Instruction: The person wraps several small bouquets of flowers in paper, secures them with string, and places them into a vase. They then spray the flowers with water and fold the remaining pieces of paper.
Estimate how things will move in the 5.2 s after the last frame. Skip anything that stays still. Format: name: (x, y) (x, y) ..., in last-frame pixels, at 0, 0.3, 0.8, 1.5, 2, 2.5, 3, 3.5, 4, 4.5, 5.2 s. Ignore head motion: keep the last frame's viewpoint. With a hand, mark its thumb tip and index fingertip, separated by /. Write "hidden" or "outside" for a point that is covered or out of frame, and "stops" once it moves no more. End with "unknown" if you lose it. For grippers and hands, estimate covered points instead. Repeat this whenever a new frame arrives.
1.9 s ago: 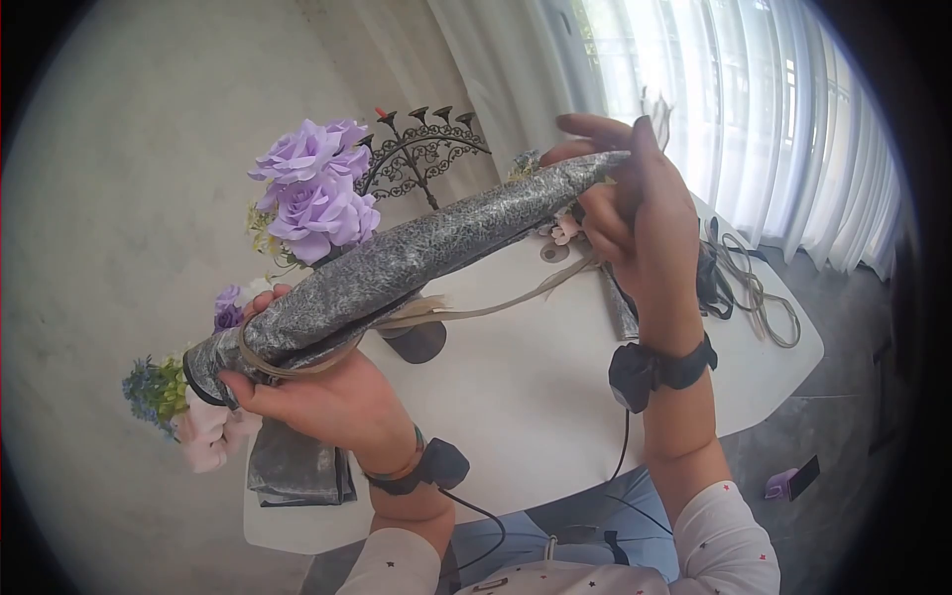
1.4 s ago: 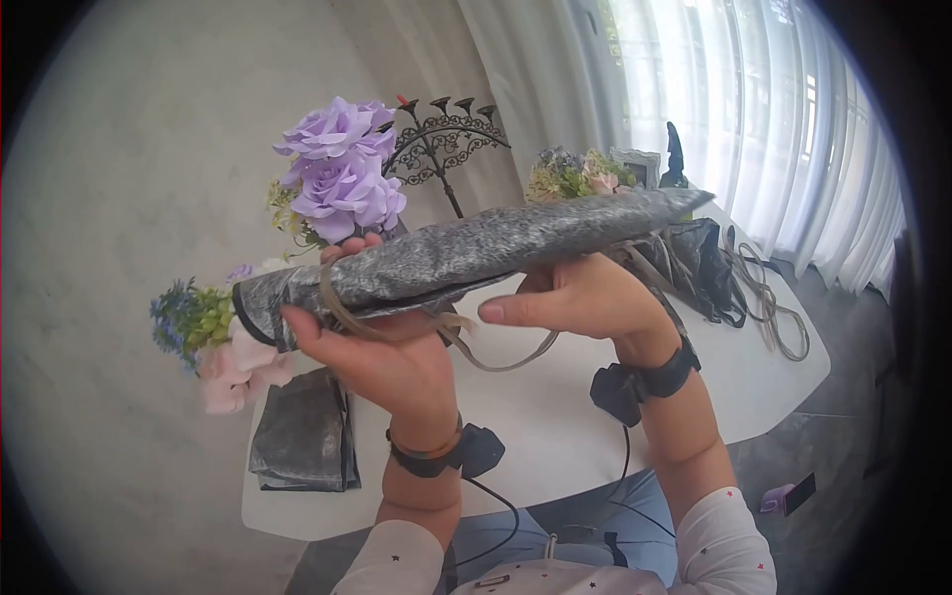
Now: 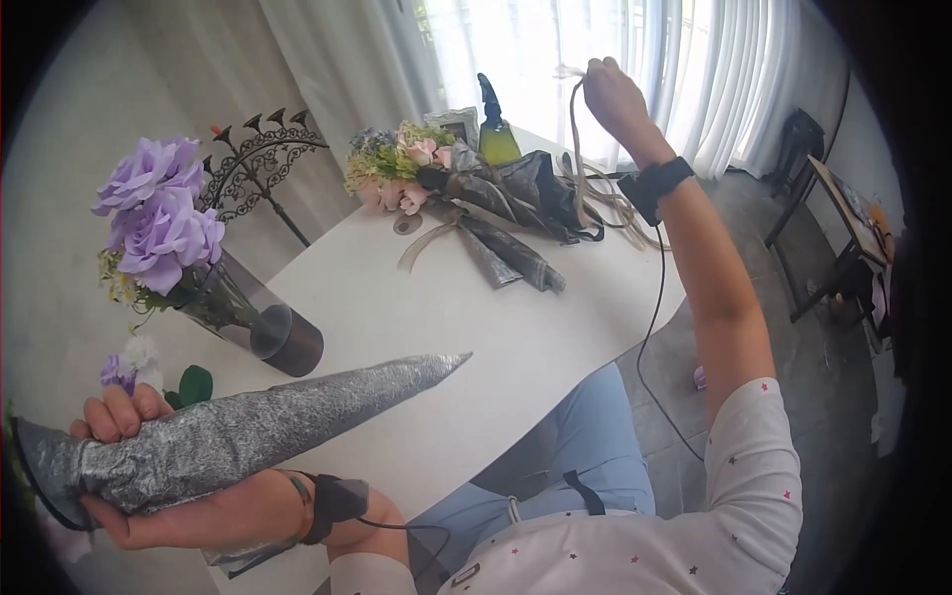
silver-gray wrapping paper: (238, 431) (203, 430) (100, 438) (126, 279) (40, 263) (90, 205) (29, 264) (19, 265) (29, 255) (33, 223) (55, 283)
beige string: (576, 141) (573, 185) (578, 186) (589, 188) stops
pink rose stem: (59, 528) (35, 443) (94, 204) (160, 93) outside outside outside outside (344, 4) outside outside
white daisy sprig: hidden hidden (148, 139) (222, 50) (181, 21) outside outside outside outside outside outside
blue flower sprig: hidden hidden (170, 70) outside outside outside outside outside outside outside outside
left hand: (94, 497)/(99, 426) (126, 429)/(154, 358) (230, 276)/(181, 251) (298, 243)/(218, 209) (255, 259)/(243, 229) (212, 290)/(208, 254) (157, 340)/(154, 295) (169, 351)/(157, 306) (159, 373)/(146, 329) (119, 357)/(116, 332) (202, 364)/(152, 309)
right hand: (589, 76)/(592, 80) (572, 164)/(576, 155) (440, 206)/(408, 163) (300, 268)/(288, 215) (294, 226)/(317, 125) (342, 171)/(352, 98) (323, 170)/(327, 101) (331, 143)/(352, 90) (361, 117)/(369, 94) (394, 101)/(411, 58) (376, 121)/(403, 86)

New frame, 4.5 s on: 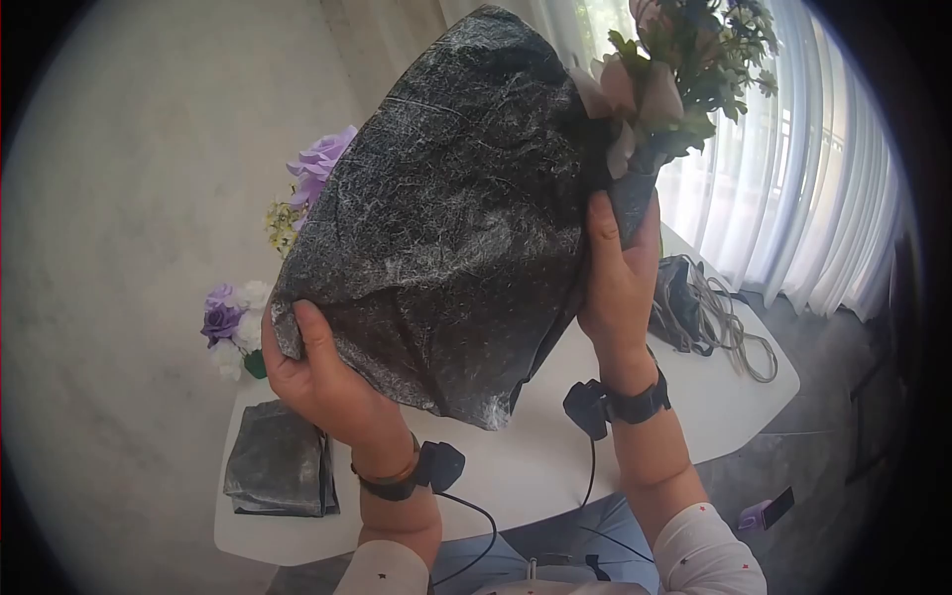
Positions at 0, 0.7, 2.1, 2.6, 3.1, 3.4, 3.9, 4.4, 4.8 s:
silver-gray wrapping paper: (454, 231) (469, 279) (320, 361) (259, 450) (285, 468) (263, 451) (271, 462) stops
pink rose stem: (637, 97) (636, 117) (736, 236) (742, 261) (733, 271) (737, 172) (652, 146) (574, 113) (568, 123)
white daisy sprig: (714, 67) (715, 73) hidden hidden hidden (728, 134) (613, 90) (510, 120) (443, 142)
blue flower sprig: (736, 45) (767, 81) hidden hidden hidden hidden hidden (621, 84) (620, 87)
left hand: (295, 303)/(291, 281) (376, 342)/(339, 280) (193, 351)/(210, 353) (200, 406)/(200, 410) (278, 446)/(256, 432) (333, 457)/(314, 430) (517, 353)/(504, 332) (510, 306)/(518, 312) (470, 300)/(482, 310)
right hand: (594, 199)/(610, 159) (576, 209)/(600, 184) (738, 195)/(735, 185) (751, 205)/(756, 190) (736, 205)/(729, 191) (717, 203)/(707, 186) (631, 219)/(614, 200) (541, 241)/(531, 231) (507, 258)/(513, 261)

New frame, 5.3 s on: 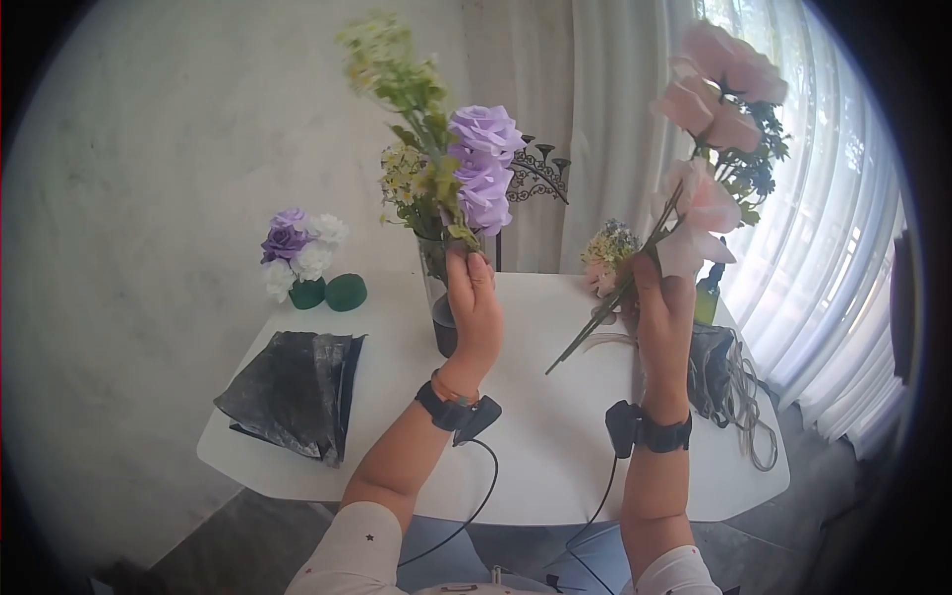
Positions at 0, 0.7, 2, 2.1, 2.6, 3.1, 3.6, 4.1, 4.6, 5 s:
pink rose stem: (702, 149) (647, 107) (418, 101) (423, 103) (400, 121) (399, 128) (402, 126) (394, 133) (355, 107) (455, 79)
white daisy sprig: (409, 112) (558, 95) (352, 156) (358, 156) (352, 160) (343, 165) (343, 160) (339, 164) (277, 150) (348, 131)
blue flower sprig: (756, 156) (634, 107) (370, 55) (386, 58) (405, 129) (418, 144) (424, 173) (414, 187) (329, 218) (329, 218)
left hand: (481, 255)/(491, 262) (502, 263)/(506, 249) (386, 225)/(415, 229) (392, 226)/(420, 230) (390, 227)/(421, 231) (389, 229)/(418, 233) (387, 230)/(419, 233) (385, 231)/(416, 236) (349, 225)/(372, 244) (382, 224)/(397, 230)
right hand: (634, 260)/(630, 267) (533, 241)/(536, 238) (417, 159)/(433, 146) (427, 148)/(444, 137) (447, 226)/(457, 212) (448, 201)/(460, 184) (443, 226)/(451, 209) (442, 220)/(459, 205) (418, 221)/(441, 214) (431, 164)/(432, 173)

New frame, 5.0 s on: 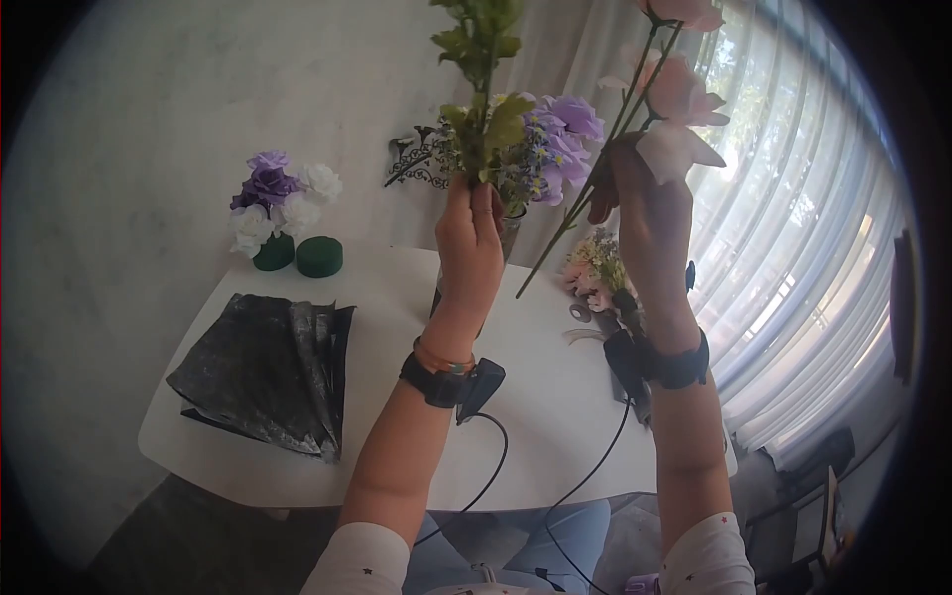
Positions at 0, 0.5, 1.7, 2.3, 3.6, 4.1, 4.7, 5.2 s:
pink rose stem: (657, 97) (675, 90) (554, 143) (556, 138) (552, 148) stops
white daisy sprig: (479, 74) (399, 108) (343, 163) (355, 114) (705, 139) (710, 153) (724, 142) (740, 148)
left hand: (487, 184)/(492, 194) (515, 220)/(460, 207) (451, 198)/(438, 214) (496, 204)/(452, 207) (588, 244)/(557, 255) (512, 237)/(458, 194) (508, 228)/(463, 187) (497, 207)/(433, 162)
right hand: (618, 152)/(602, 157) (626, 128)/(616, 135) (520, 219)/(519, 214) (556, 148)/(555, 141) (668, 179)/(649, 178) (680, 196)/(666, 187) (681, 193)/(669, 174) (685, 196)/(671, 178)

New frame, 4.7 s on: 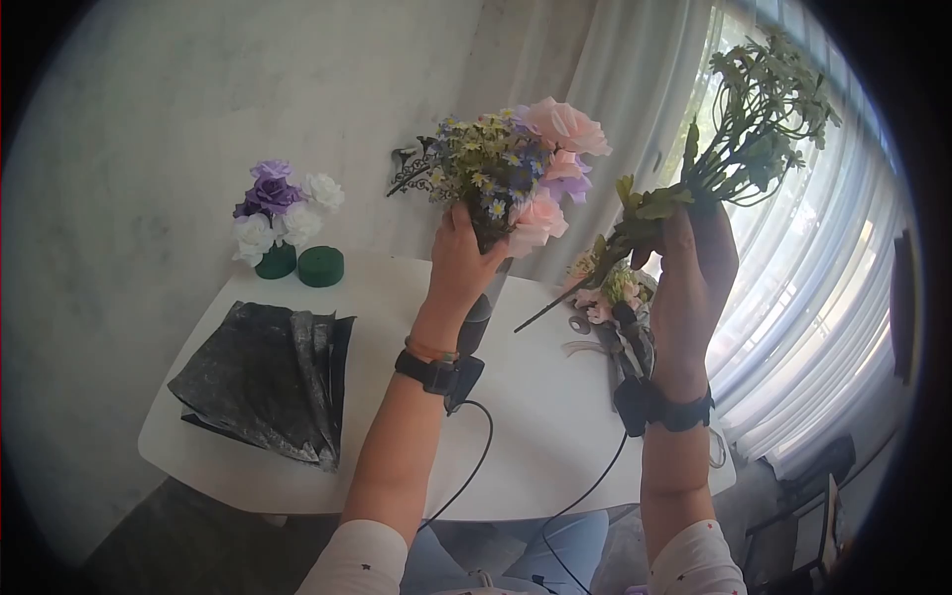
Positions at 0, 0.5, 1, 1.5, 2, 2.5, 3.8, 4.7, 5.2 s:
white daisy sprig: (721, 156) (737, 162) (748, 165) (720, 145) (728, 142) (700, 117) (520, 170) (524, 169) (539, 169)
left hand: (507, 241)/(463, 200) (496, 221)/(432, 176) (498, 228)/(452, 190) (521, 238)/(467, 207) (483, 220)/(452, 208) stops
right hand: (677, 208)/(666, 189) (681, 212)/(668, 193) (678, 208)/(671, 194) (654, 190)/(644, 172) (677, 162)/(669, 154) (644, 160)/(630, 146) (518, 224)/(523, 201) (525, 212)/(529, 188) (534, 205)/(540, 190)

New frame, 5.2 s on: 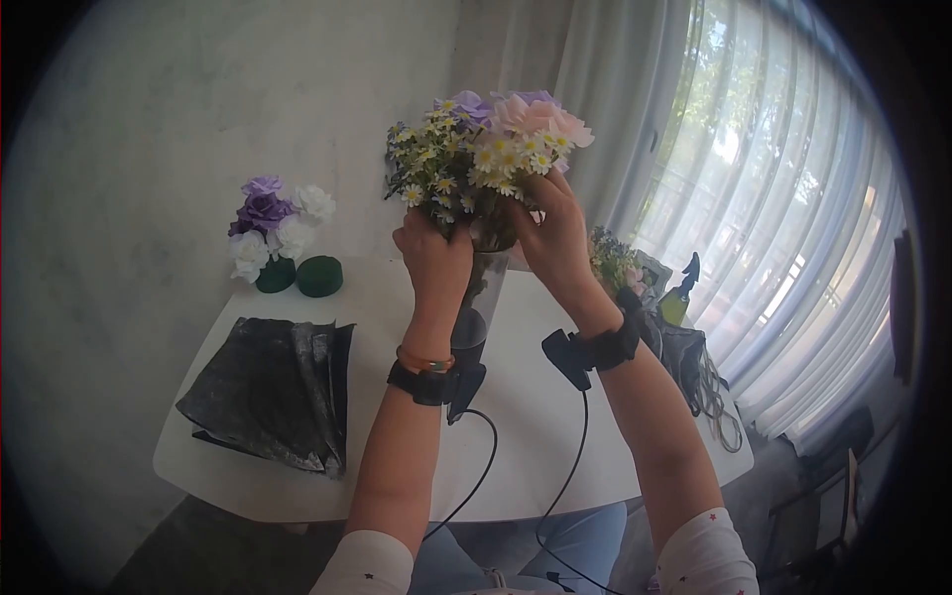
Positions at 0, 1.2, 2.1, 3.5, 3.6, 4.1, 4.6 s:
small bouquet in dark paper: (631, 297) (631, 297) (631, 297) (638, 300) (647, 285) (610, 324) (556, 381)
left hand: (460, 220)/(437, 205) (460, 216)/(432, 202) (623, 321)/(597, 242) (670, 297)/(660, 274) (665, 290)/(658, 271) (618, 302)/(606, 318) (570, 362)/(565, 373)
right hand: (515, 199)/(520, 183) (721, 293)/(720, 265) (837, 404)/(846, 381) (644, 326)/(656, 320) (651, 310)/(661, 306) (631, 336)/(608, 338) (581, 370)/(582, 386)

